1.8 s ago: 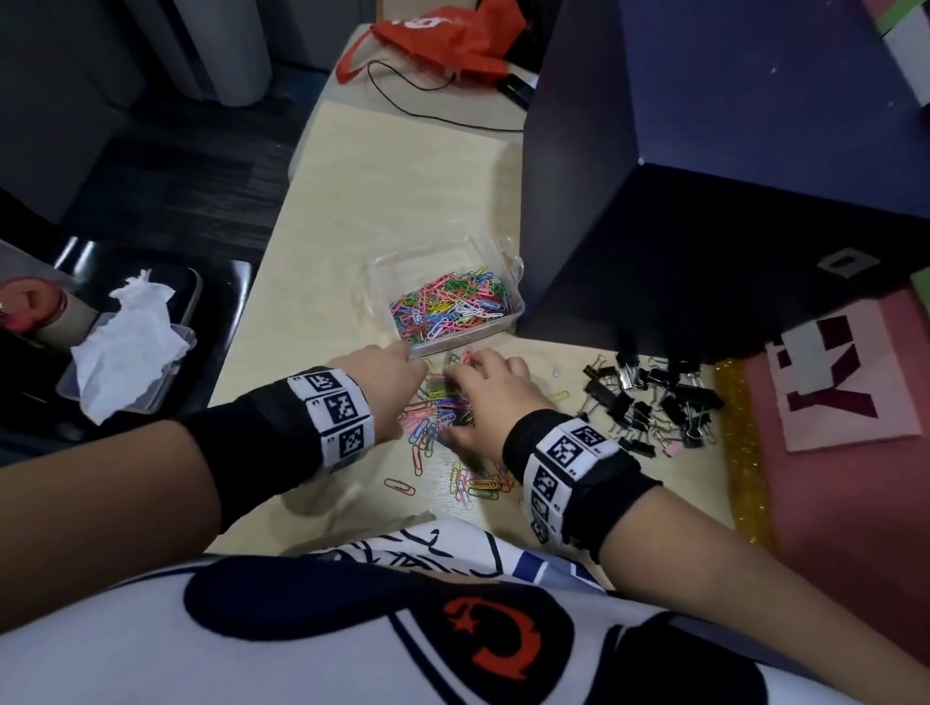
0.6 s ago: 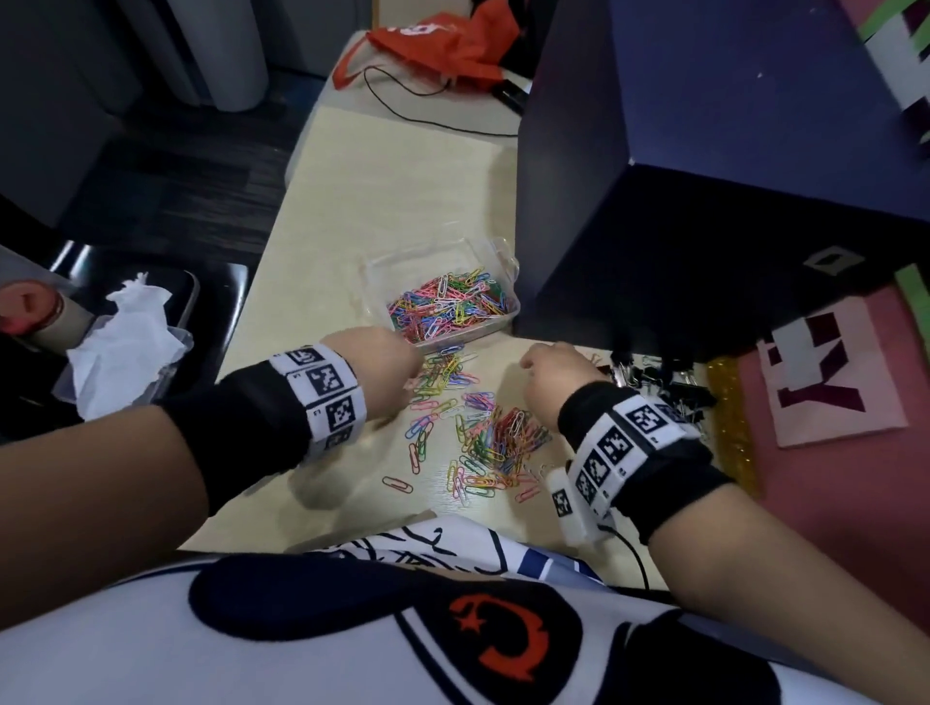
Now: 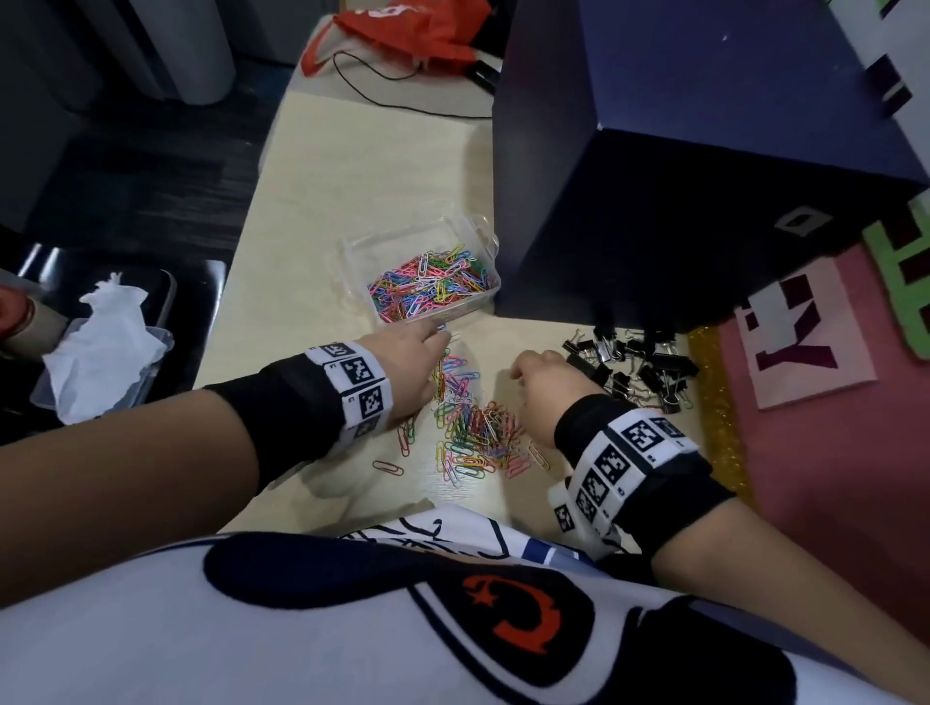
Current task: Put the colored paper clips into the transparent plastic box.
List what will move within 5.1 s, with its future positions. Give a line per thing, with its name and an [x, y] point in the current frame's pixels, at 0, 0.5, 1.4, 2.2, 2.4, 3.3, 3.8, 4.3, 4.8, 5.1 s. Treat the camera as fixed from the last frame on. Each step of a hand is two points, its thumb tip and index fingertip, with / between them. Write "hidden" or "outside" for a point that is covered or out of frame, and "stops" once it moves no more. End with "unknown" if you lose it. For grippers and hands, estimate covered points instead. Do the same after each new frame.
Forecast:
bunch of colored paper clips: [471, 422] [468, 431] [440, 427] [438, 278] [430, 277] stops
small bunch of colored paper clips: hidden hidden hidden [459, 407] [459, 407] [447, 403] [460, 345] [441, 280] hidden hidden
left hand: [435, 382]/[443, 332] [408, 473]/[455, 383] [401, 449]/[409, 392] [415, 300]/[408, 285] [406, 292]/[406, 256] [394, 384]/[398, 384] [394, 362]/[412, 354] [405, 347]/[416, 330] [381, 386]/[378, 386] [384, 370]/[385, 372]
right hand: [530, 403]/[514, 372] [503, 435]/[506, 395] [462, 463]/[444, 384] [464, 289]/[455, 281] [448, 269]/[454, 232] [443, 431]/[437, 383] [454, 358]/[454, 347] [469, 306]/[467, 295] [453, 395]/[434, 376] [469, 367]/[458, 370]

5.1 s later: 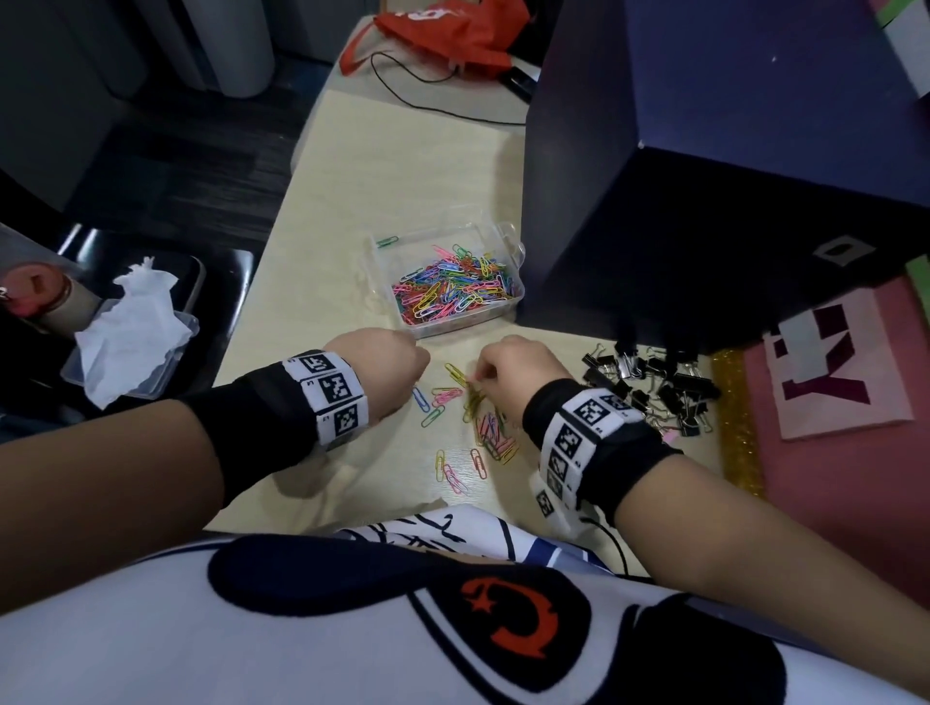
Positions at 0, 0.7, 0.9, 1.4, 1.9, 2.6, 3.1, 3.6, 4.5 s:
left hand: [403, 372]/[403, 373] [425, 420]/[441, 386] [430, 391]/[431, 387] [438, 342]/[437, 341] [433, 356]/[452, 348] [444, 382]/[458, 371] [452, 396]/[472, 376] [432, 406]/[453, 388] [437, 476]/[452, 393]
right hand: [487, 374]/[476, 377] [482, 450]/[502, 387] [493, 417]/[476, 394] [481, 340]/[479, 335] [504, 360]/[505, 349] [569, 412]/[567, 414] [559, 461]/[558, 464] [545, 458]/[558, 470] [481, 459]/[514, 394]

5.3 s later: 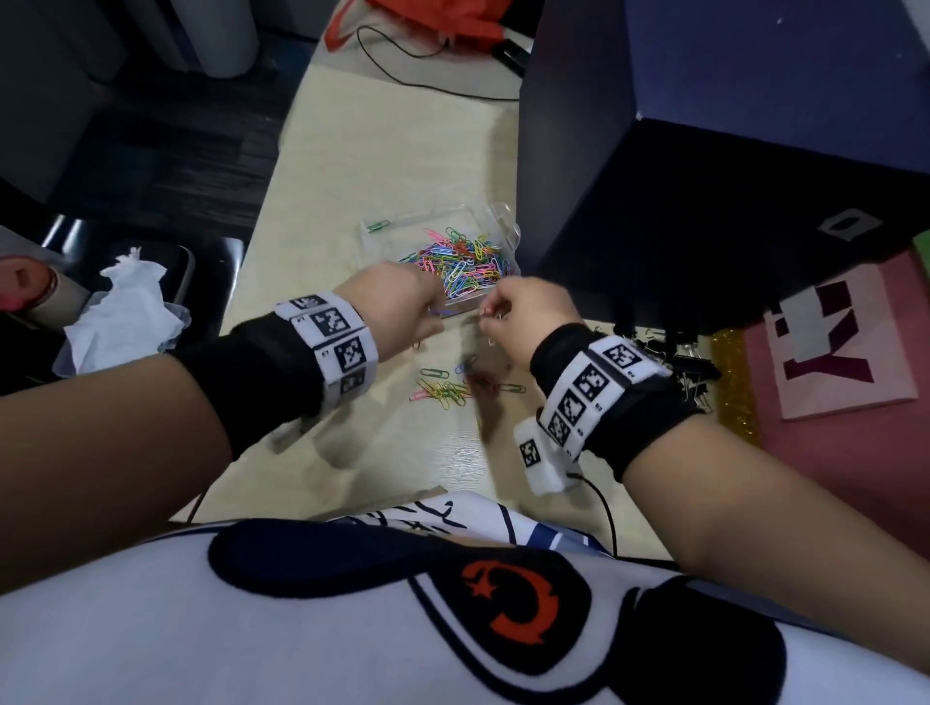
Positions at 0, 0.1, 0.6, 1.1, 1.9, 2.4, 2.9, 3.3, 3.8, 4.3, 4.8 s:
few colored paper clips: [484, 311] [477, 276] hidden hidden hidden hidden hidden hidden hidden hidden hidden
left hand: [442, 321]/[434, 306] [441, 294]/[431, 275] [430, 390]/[436, 356] [426, 363]/[420, 364] [431, 339]/[431, 331] [423, 367]/[420, 369] [424, 271]/[424, 269] [435, 388]/[449, 374] [431, 382]/[430, 383] [424, 291]/[422, 288] [420, 312]/[415, 316]
right hand: [485, 320]/[482, 319] [477, 286]/[477, 281] [486, 404]/[508, 354] [489, 382]/[479, 372] [447, 395]/[444, 359] [490, 377]/[479, 367] [472, 243]/[470, 227] [477, 377]/[471, 328] [496, 371]/[488, 363] [478, 293]/[483, 300] [471, 384]/[460, 368]

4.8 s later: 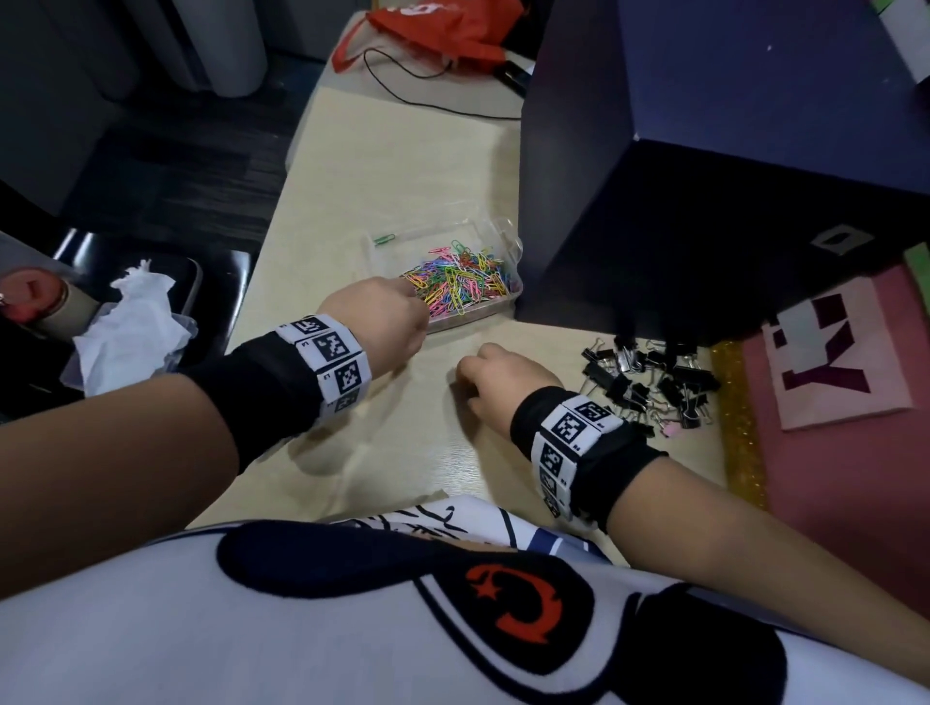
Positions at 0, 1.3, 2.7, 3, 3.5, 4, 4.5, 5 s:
transparent plastic box: [445, 273] [437, 343] [432, 348] [434, 345] [436, 347] [440, 347] [426, 347] [428, 342]
left hand: [424, 323]/[419, 327] [421, 356]/[414, 334] [396, 327]/[385, 308] [386, 331]/[380, 322] [388, 329]/[397, 325] [455, 315]/[448, 315] [365, 307]/[382, 293] [371, 363]/[378, 329]
right hand: [474, 394]/[462, 378] [460, 367]/[438, 350] [492, 350]/[473, 320] [488, 348]/[478, 326] [494, 330]/[483, 310] [494, 340]/[498, 330] [486, 367]/[495, 351] [494, 356]/[500, 346]

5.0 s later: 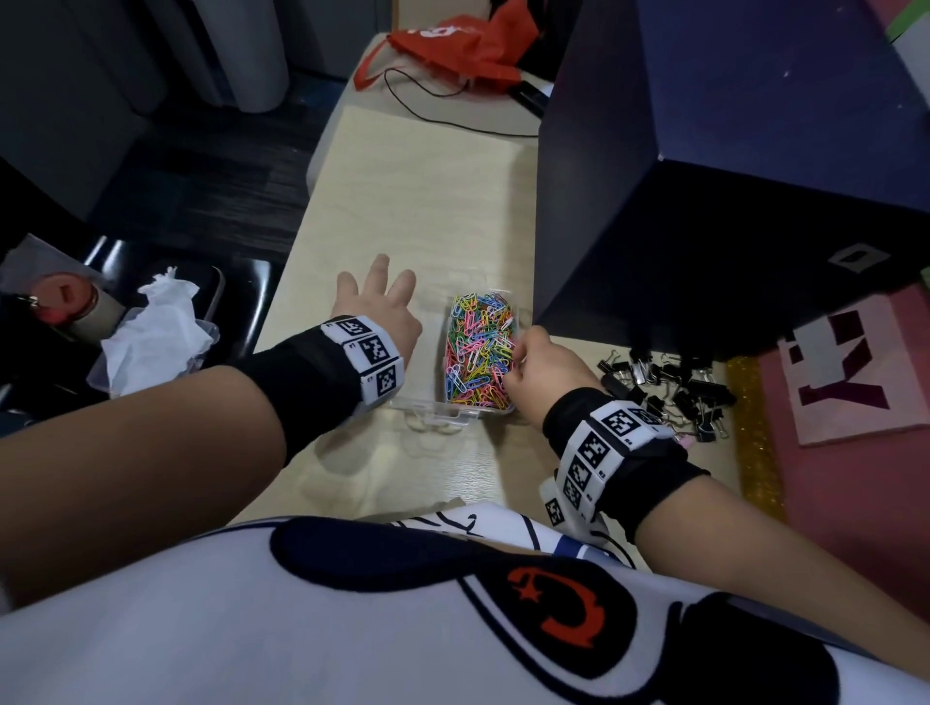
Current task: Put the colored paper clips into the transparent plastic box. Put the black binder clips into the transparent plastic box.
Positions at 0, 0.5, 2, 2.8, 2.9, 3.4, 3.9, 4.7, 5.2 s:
transparent plastic box: [449, 350] [449, 350] [438, 344] [437, 348] [438, 356] [443, 363] [443, 342] [450, 314] [450, 314]
bunch of black binder clips: [668, 392] [668, 392] [668, 392] [668, 392] [668, 392] [668, 392] [656, 393] [582, 415] [591, 416]
black binder clip: hidden hidden hidden hidden hidden hidden hidden [536, 432] [485, 420]
left hand: [391, 370]/[399, 338] [380, 359]/[398, 350] [373, 336]/[374, 320] [395, 404]/[377, 378] [397, 411]/[379, 387] [403, 421]/[385, 397] [417, 397]/[391, 379] [520, 452]/[553, 417] [472, 426]/[493, 396]
right hand: [513, 366]/[519, 356] [507, 371]/[492, 363] [562, 354]/[576, 351] [525, 383]/[530, 373] [530, 386]/[531, 379] [518, 319]/[512, 320] [596, 393]/[625, 361] [652, 407]/[661, 387] [595, 415]/[621, 386]

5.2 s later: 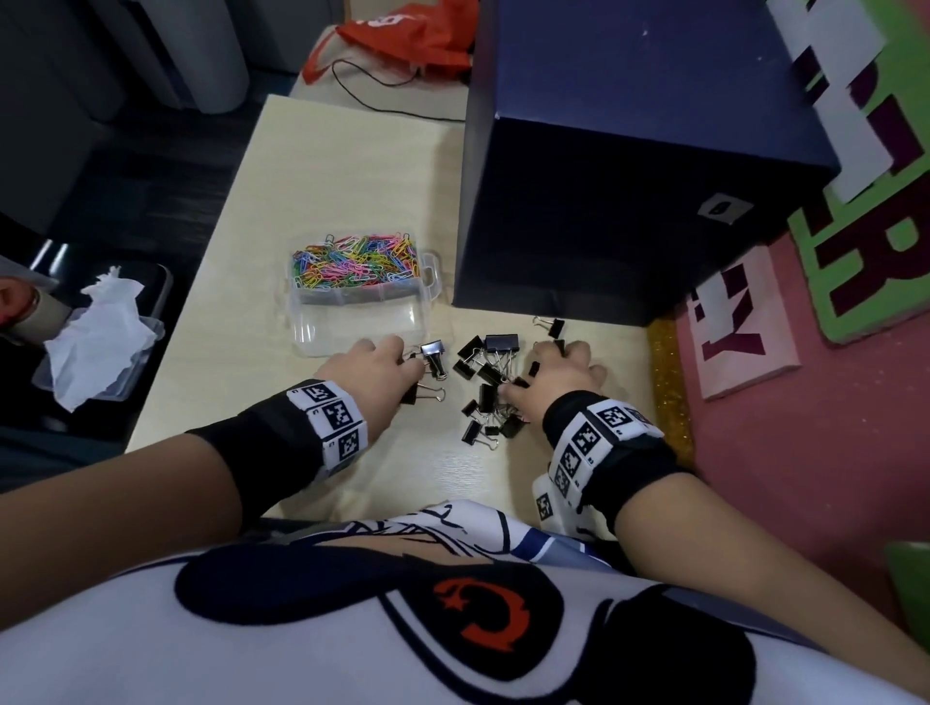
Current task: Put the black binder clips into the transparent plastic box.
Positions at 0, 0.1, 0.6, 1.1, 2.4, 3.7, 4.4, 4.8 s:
bunch of black binder clips: [506, 384] [507, 382] [495, 358] [382, 310] stops
black binder clip: [403, 359] [399, 358] [365, 333] [334, 316] hidden hidden hidden hidden
black binder clip: [416, 394] [416, 394] [416, 394] [416, 394] [355, 333] [329, 313] stops
black binder clip: hidden hidden hidden hidden hidden [461, 356] [453, 358] [478, 368]
left hand: [387, 399]/[409, 370] [372, 400]/[402, 371] [364, 309]/[362, 308] [316, 293]/[318, 279] [362, 344]/[360, 329] [382, 369]/[392, 355] [393, 412]/[408, 387] [390, 392]/[393, 384]
right hand: [510, 383]/[539, 355] [504, 389]/[521, 360] [510, 375]/[487, 352] [400, 303]/[374, 268] [452, 320]/[452, 318] [488, 350]/[478, 345] [451, 399]/[449, 350] [490, 376]/[475, 362]

